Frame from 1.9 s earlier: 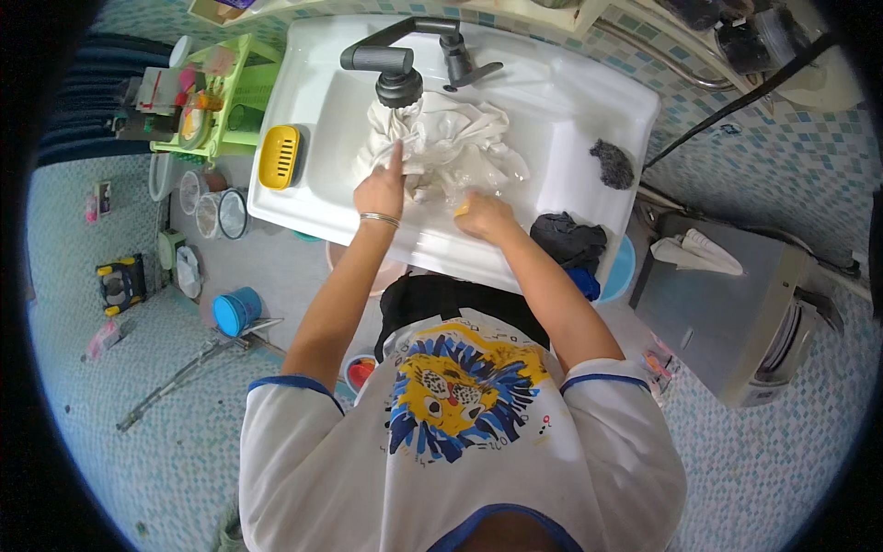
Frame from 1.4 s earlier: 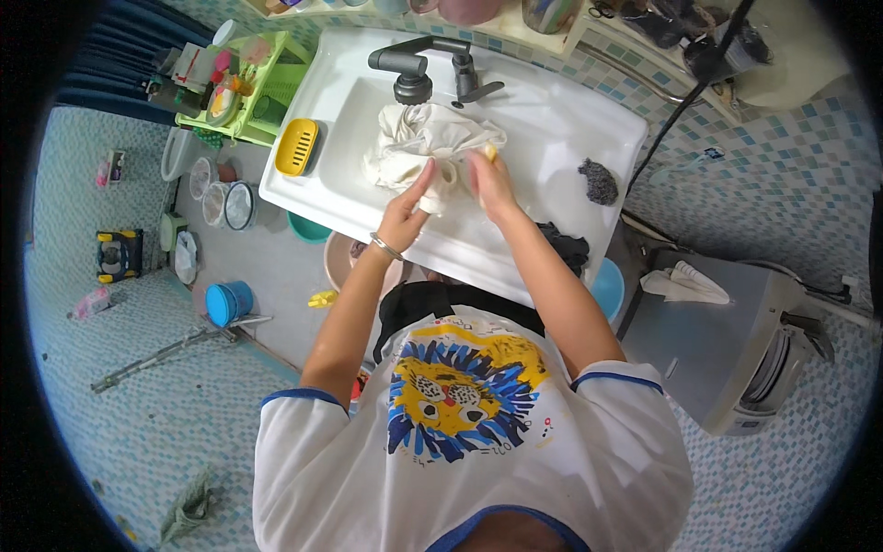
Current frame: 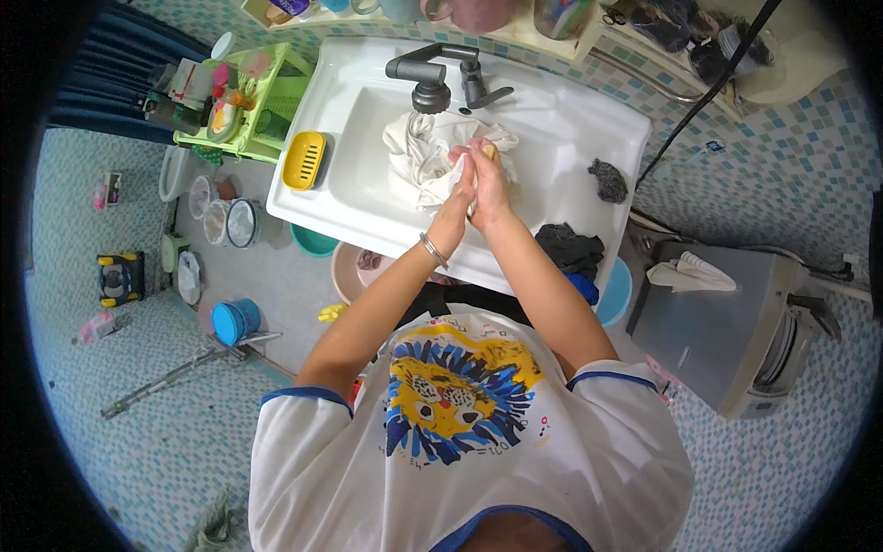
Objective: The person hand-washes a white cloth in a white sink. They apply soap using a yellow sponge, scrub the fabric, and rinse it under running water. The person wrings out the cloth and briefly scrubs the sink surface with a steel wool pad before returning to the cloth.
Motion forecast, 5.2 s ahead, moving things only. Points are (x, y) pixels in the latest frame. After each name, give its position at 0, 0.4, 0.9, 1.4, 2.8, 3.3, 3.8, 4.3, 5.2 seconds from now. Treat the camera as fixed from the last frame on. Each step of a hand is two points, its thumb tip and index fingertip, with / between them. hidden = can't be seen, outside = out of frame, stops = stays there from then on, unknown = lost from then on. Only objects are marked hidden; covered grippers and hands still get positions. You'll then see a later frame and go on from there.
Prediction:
white cloth: (439, 155) (449, 154) (443, 169) (449, 158) (444, 151) (455, 163) (438, 173) (460, 145) (466, 146)
yellow soap bar: (487, 155) (494, 174) (481, 195) (509, 181) (482, 189) (511, 195) (495, 156) (431, 170) (447, 161)
left hand: (472, 186)/(471, 158) (437, 169)/(442, 139) (391, 188)/(421, 188) (444, 167)/(464, 159) (451, 167)/(462, 171) (419, 155)/(449, 145) (392, 175)/(429, 170) (442, 174)/(465, 162) (441, 182)/(460, 176)
right hand: (477, 144)/(472, 141) (506, 150)/(497, 139) (462, 171)/(459, 161) (506, 136)/(497, 140) (476, 161)/(464, 156) (500, 177)/(496, 185) (475, 148)/(465, 144) (434, 181)/(447, 165) (437, 165)/(439, 137)

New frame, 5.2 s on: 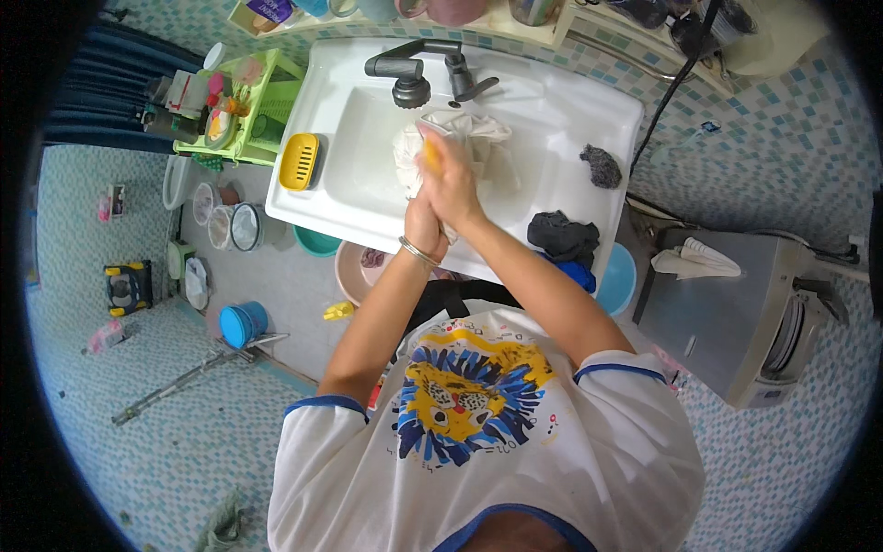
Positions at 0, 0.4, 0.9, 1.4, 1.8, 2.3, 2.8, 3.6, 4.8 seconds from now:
white cloth: (453, 138) (446, 162) (456, 167) (466, 142) (456, 157) (467, 142) (455, 143) (456, 160) (383, 202)
yellow soap bar: (432, 153) (489, 186) (467, 171) (441, 155) (508, 165) (459, 157) (484, 152) (472, 171) (351, 152)
left hand: (429, 175)/(448, 168) (394, 141)/(433, 132) (399, 152)/(442, 151) (413, 156)/(444, 153) (433, 152)/(413, 136) (428, 162)/(462, 151) (452, 166)/(467, 154) (453, 189)/(466, 176) (333, 228)/(347, 215)
right hand: (423, 158)/(423, 130) (491, 150)/(474, 147) (441, 147)/(430, 143) (429, 165)/(445, 152) (506, 144)/(495, 135) (445, 158)/(458, 140) (468, 151)/(485, 143) (466, 164)/(454, 152) (349, 149)/(346, 150)

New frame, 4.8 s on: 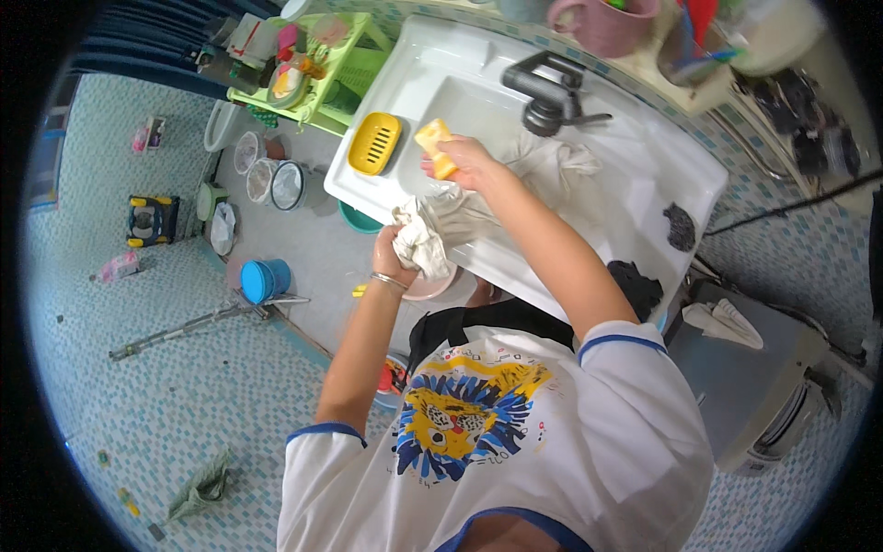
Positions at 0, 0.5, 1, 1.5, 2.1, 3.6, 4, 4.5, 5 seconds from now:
white cloth: (462, 210) (466, 204) (554, 196) (546, 187) (532, 194) (535, 181) (566, 191) (548, 185) (553, 178)
yellow soap bar: (437, 148) (375, 143) stops
left hand: (402, 226)/(419, 214) (421, 212)/(441, 200) (616, 236)/(609, 207) (566, 195)/(567, 182) (598, 192)/(591, 167) (589, 180)/(588, 171) (561, 169)/(581, 170) (580, 224)/(578, 207) (582, 188)/(568, 172)
right hand: (435, 143)/(429, 142) (454, 153)/(455, 152) (591, 195)/(568, 182) (594, 187)/(576, 186) (596, 180)/(565, 178) (585, 182)/(553, 181) (593, 177)/(561, 173) (595, 194)/(567, 192) (591, 186)/(565, 180)

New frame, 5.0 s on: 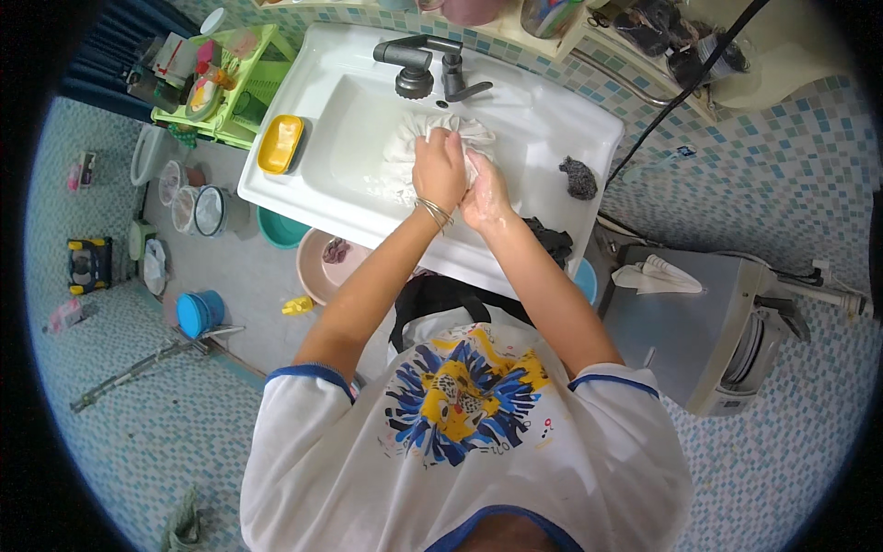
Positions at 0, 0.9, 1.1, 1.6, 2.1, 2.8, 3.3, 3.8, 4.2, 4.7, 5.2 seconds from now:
white cloth: (439, 145) (434, 142) (452, 149) (445, 146) (436, 152) (442, 150) (445, 168) (445, 152) (445, 155) (443, 152) (450, 164)
left hand: (466, 149)/(453, 138) (457, 149)/(445, 144) (450, 143)/(451, 139) (464, 146)/(451, 146) (474, 146)/(461, 146) (487, 168)/(481, 168) (440, 166)/(456, 157) (462, 153)/(463, 145) (455, 161)/(456, 135) (480, 191)/(473, 169) (448, 147)/(440, 139)
right hand: (476, 147)/(451, 146) (462, 142)/(446, 143) (476, 136)/(465, 130) (468, 150)/(449, 151) (472, 143)/(456, 153) (474, 150)/(449, 150) (461, 157)/(438, 155) (468, 152)/(441, 153) (488, 133)/(445, 139) (472, 147)/(445, 143) (473, 136)/(449, 134)

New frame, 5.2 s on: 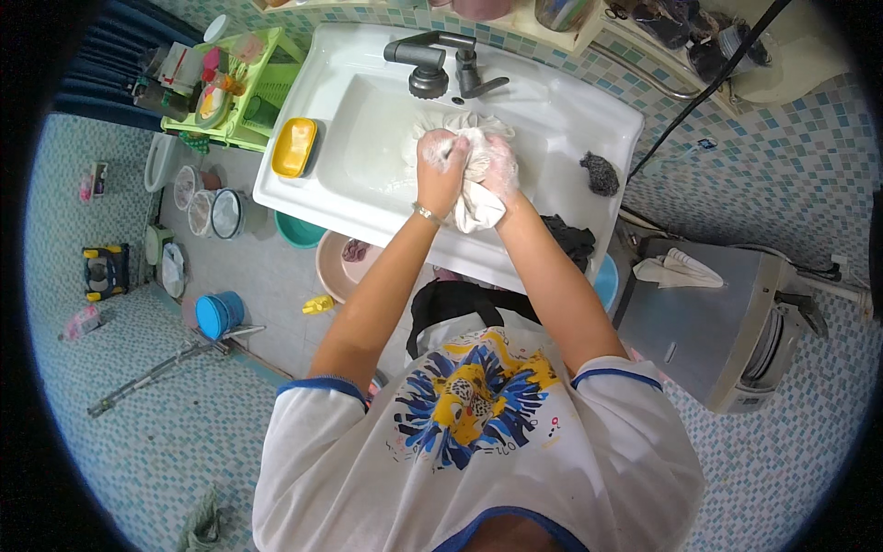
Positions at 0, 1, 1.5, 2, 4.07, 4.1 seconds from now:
left hand: (464, 145)/(454, 137) (500, 188)/(500, 155) (475, 147)/(464, 131) (461, 152)/(437, 134) (419, 144)/(443, 145) (427, 149)/(447, 142)
right hand: (489, 133)/(464, 132) (496, 137)/(463, 136) (491, 135)/(467, 129) (472, 154)/(451, 148) (519, 142)/(479, 143) (516, 143)/(475, 146)

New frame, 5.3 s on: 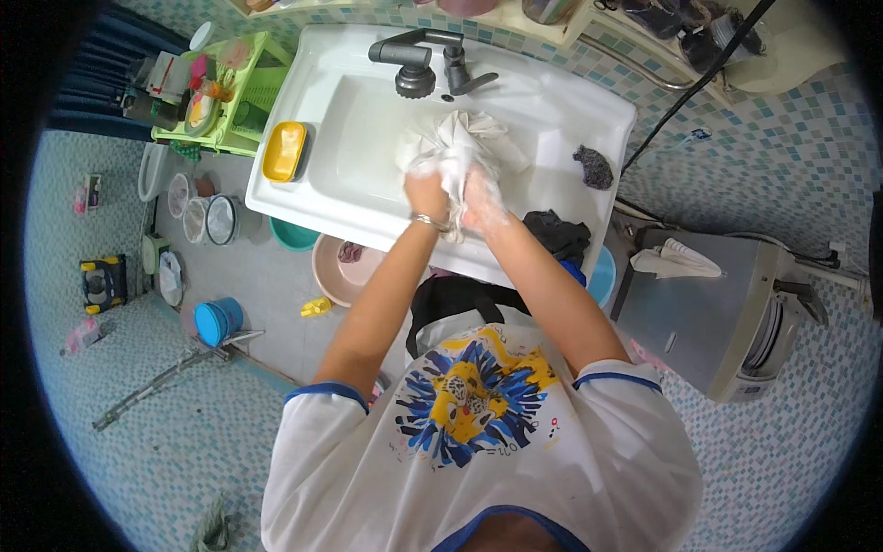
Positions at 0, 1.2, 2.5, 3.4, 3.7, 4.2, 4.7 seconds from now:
white cloth: (458, 155) (467, 149) (470, 141) (479, 156) (465, 162) (465, 163) (458, 150)
left hand: (448, 169)/(447, 159) (469, 177)/(457, 151) (476, 159)/(454, 131) (487, 178)/(486, 160) (470, 168)/(471, 156) (460, 208)/(460, 186) (460, 165)/(453, 134)
right hand: (454, 155)/(439, 161) (467, 146)/(443, 144) (478, 138)/(449, 133) (472, 150)/(445, 156) (482, 145)/(454, 148) (505, 130)/(494, 139) (472, 149)/(449, 144)

